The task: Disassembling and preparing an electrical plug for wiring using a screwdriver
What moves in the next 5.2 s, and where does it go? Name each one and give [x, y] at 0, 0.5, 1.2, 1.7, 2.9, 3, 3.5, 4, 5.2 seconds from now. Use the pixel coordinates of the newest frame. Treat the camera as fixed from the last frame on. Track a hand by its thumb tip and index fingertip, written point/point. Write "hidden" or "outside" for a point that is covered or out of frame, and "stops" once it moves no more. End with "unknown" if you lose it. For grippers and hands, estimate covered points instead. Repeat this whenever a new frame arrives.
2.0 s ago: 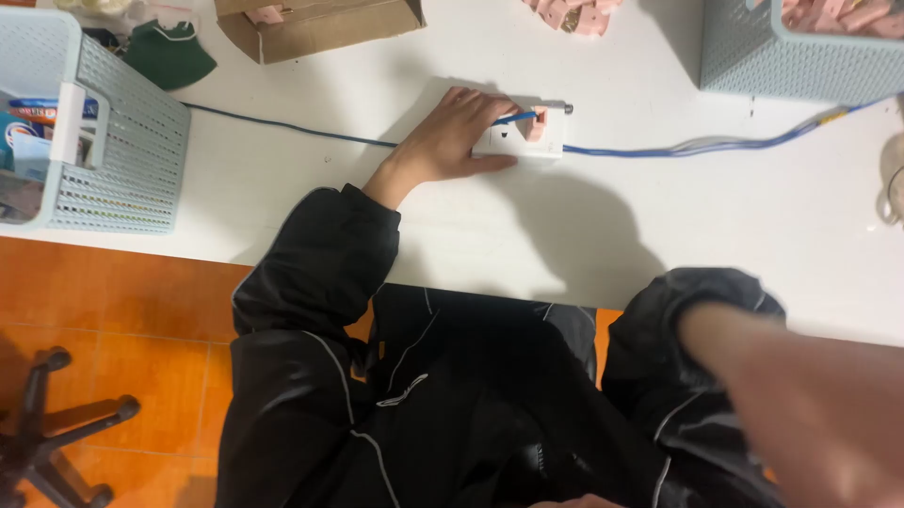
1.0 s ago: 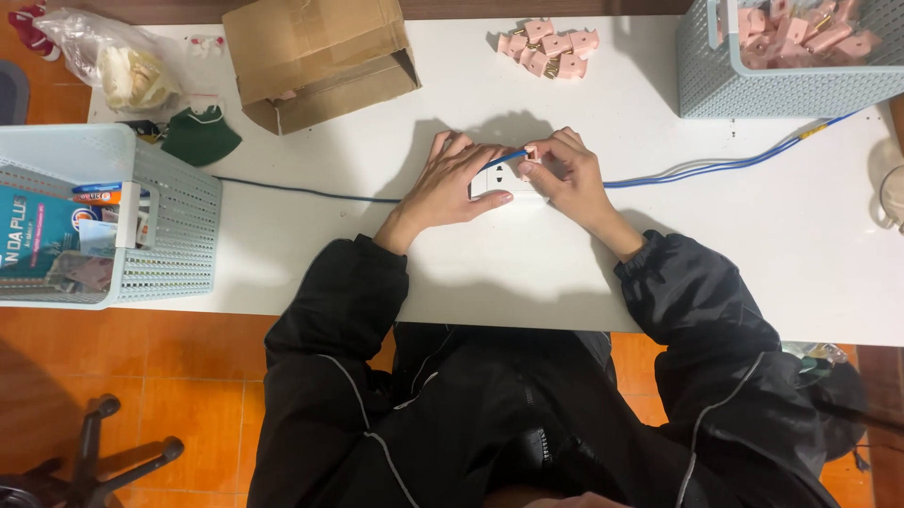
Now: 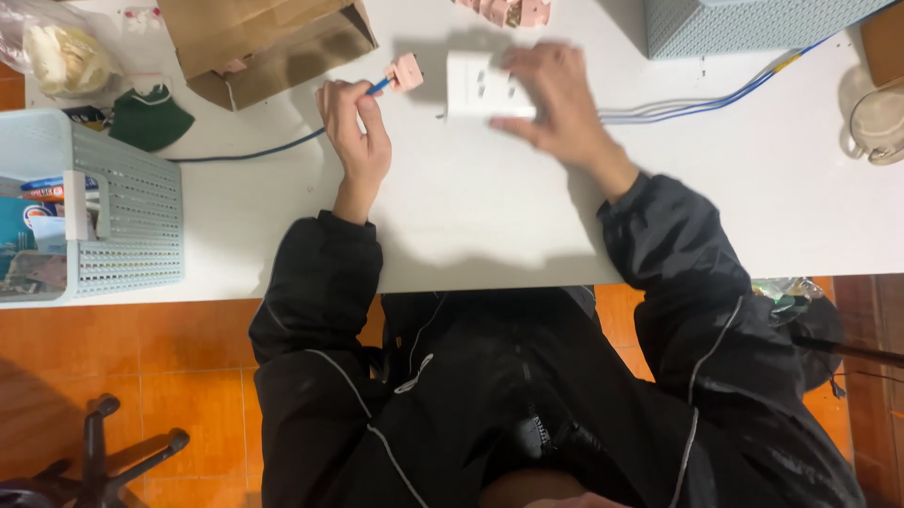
pink plug body: [407, 72] [421, 79] [438, 95] [483, 112] [479, 139] [481, 139] [476, 147] [476, 149] [486, 152]
clear-handled screwdriver: [484, 116] [484, 116] [520, 100] [531, 94] [507, 85] [503, 93] [473, 108] [466, 111] [473, 126]
white socket box: [490, 85] [498, 67] stops
blue cable: [268, 150] [267, 151] [268, 146] [288, 146] [300, 151] stops
left hand: [363, 99]/[375, 94] [383, 94]/[394, 99] [398, 114]/[409, 115] [446, 119]/[448, 115] [483, 151]/[483, 125] [487, 152]/[487, 126] [486, 156]/[477, 143] [487, 163]/[475, 147] [489, 165]/[476, 156]
right hand: [491, 128]/[500, 71] [491, 108]/[489, 68] [533, 107]/[523, 101] [491, 109]/[486, 119] [520, 95]/[537, 91] [522, 96]/[537, 102] [507, 117]/[504, 112] [494, 128]/[490, 101] [488, 128]/[480, 116]

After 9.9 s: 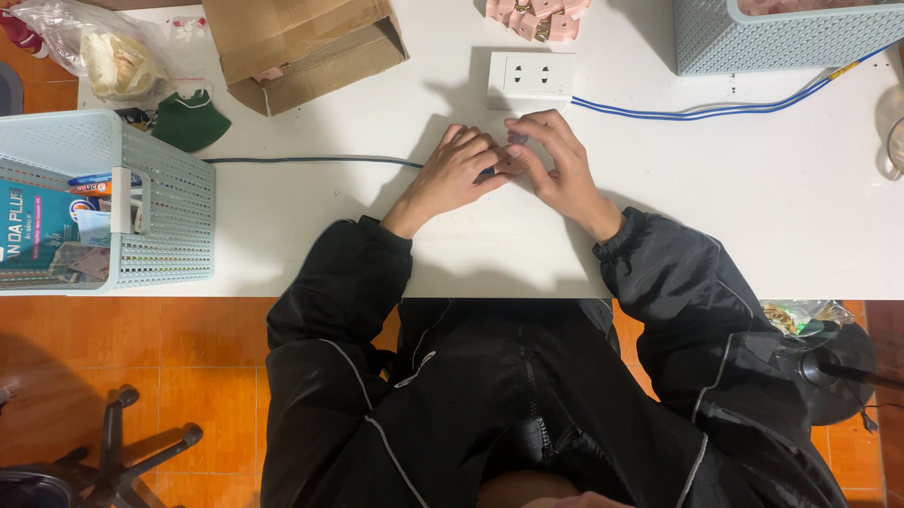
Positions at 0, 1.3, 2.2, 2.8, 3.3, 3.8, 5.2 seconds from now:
pink plug body: [507, 162] [475, 130] [459, 119] [470, 132] [488, 155] [493, 165] [494, 168]
clear-handled screwdriver: [517, 143] [557, 154] [544, 163] [541, 151] [536, 167] [545, 167] [544, 169]
left hand: [508, 179]/[500, 165] [452, 112]/[470, 104] [434, 105]/[450, 94] [447, 114]/[464, 105] [479, 136]/[492, 120] [485, 178]/[499, 138] [486, 183]/[497, 130]
right hand: [516, 146]/[510, 119] [549, 147]/[520, 136] [522, 166]/[493, 159] [525, 147]/[496, 130] [491, 167]/[492, 140] [500, 182]/[499, 156] [501, 184]/[499, 157]

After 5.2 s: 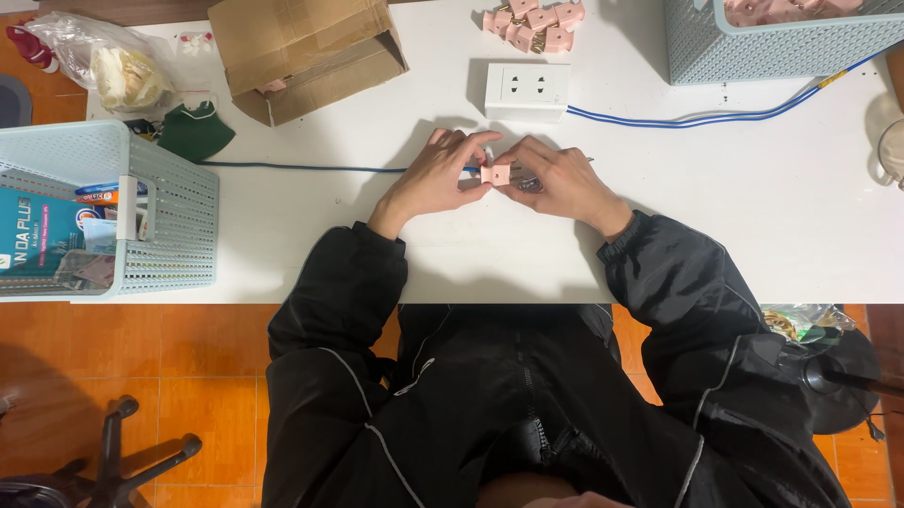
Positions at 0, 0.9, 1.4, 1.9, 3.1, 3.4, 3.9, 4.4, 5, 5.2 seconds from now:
clear-handled screwdriver: [545, 176] [566, 154] [566, 155] [552, 126] [552, 160] [549, 161] [545, 159] stops
brass plug pin: hidden [515, 166] [514, 167] [515, 170] hidden hidden [495, 163] hidden hidden hidden
left hand: [488, 190]/[499, 138] [494, 186]/[505, 151] [500, 185]/[501, 171] [490, 171]/[489, 151] [498, 187]/[497, 173] [496, 190]/[496, 174] [497, 178]/[496, 164] stops
right hand: [503, 191]/[501, 164] [528, 143]/[532, 143] [526, 145]/[532, 138] [548, 136]/[539, 121] [512, 175]/[517, 167] [512, 175]/[518, 168] [511, 168]/[514, 158] [499, 171]/[509, 162] stops

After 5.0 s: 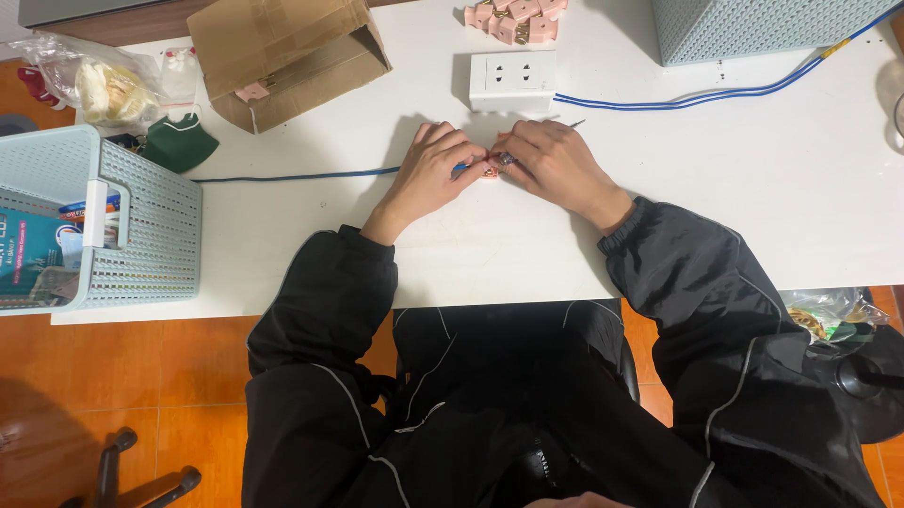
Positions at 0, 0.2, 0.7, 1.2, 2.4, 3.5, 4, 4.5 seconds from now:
clear-handled screwdriver: [531, 145] [531, 145] [535, 142] [541, 111] [512, 143] [521, 132] stops
brass plug pin: hidden hidden hidden [492, 137] [492, 152] [499, 154] [499, 159] [504, 162]
left hand: [488, 166]/[483, 160] [488, 165]/[484, 160] [487, 161]/[485, 154] [482, 149]/[481, 138] [480, 153]/[482, 157] [487, 156]/[486, 156] stops
right hand: [492, 161]/[505, 154] [494, 160]/[505, 154] [497, 152]/[504, 145] [542, 112]/[557, 85] [526, 145]/[515, 131] [522, 138]/[529, 95] [528, 133]/[529, 105] [537, 133]/[536, 100]

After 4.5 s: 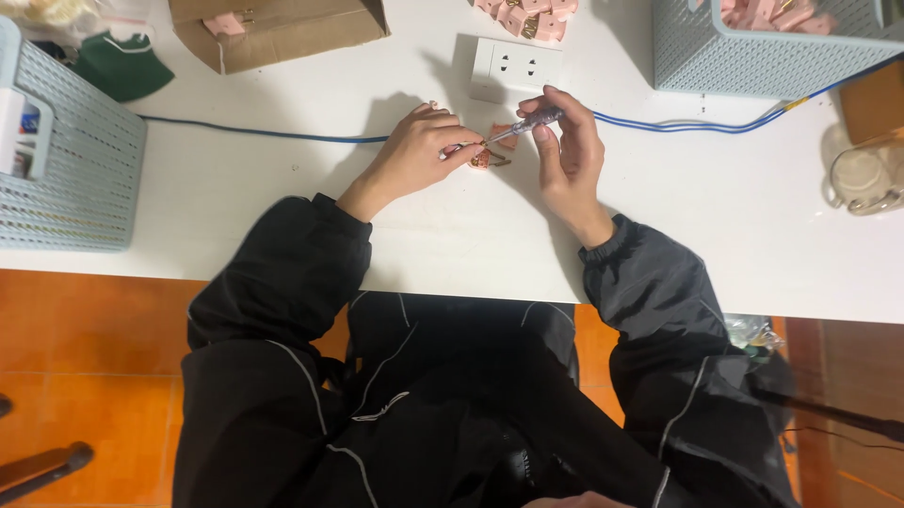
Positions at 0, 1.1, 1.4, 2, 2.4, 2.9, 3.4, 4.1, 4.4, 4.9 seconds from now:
clear-handled screwdriver: [525, 126] [517, 124] [515, 129] [519, 129] [543, 130] [521, 144] [523, 151] [532, 146] [526, 140] [543, 146]
left hand: [479, 146]/[477, 147] [473, 145]/[472, 142] [474, 147]/[475, 143] [473, 148]/[474, 145] [476, 148]/[478, 139] [474, 144]/[479, 136] [472, 144]/[473, 136] [463, 130]/[473, 119] [463, 129]/[460, 109] [421, 115]/[444, 102]
right hand: [541, 128]/[546, 93] [526, 128]/[534, 96] [519, 132]/[526, 100] [531, 132]/[535, 99] [517, 125]/[525, 92] [479, 144]/[484, 130] [479, 144]/[482, 139] [493, 146]/[494, 138] [490, 139]/[494, 122] [500, 146]/[500, 136]

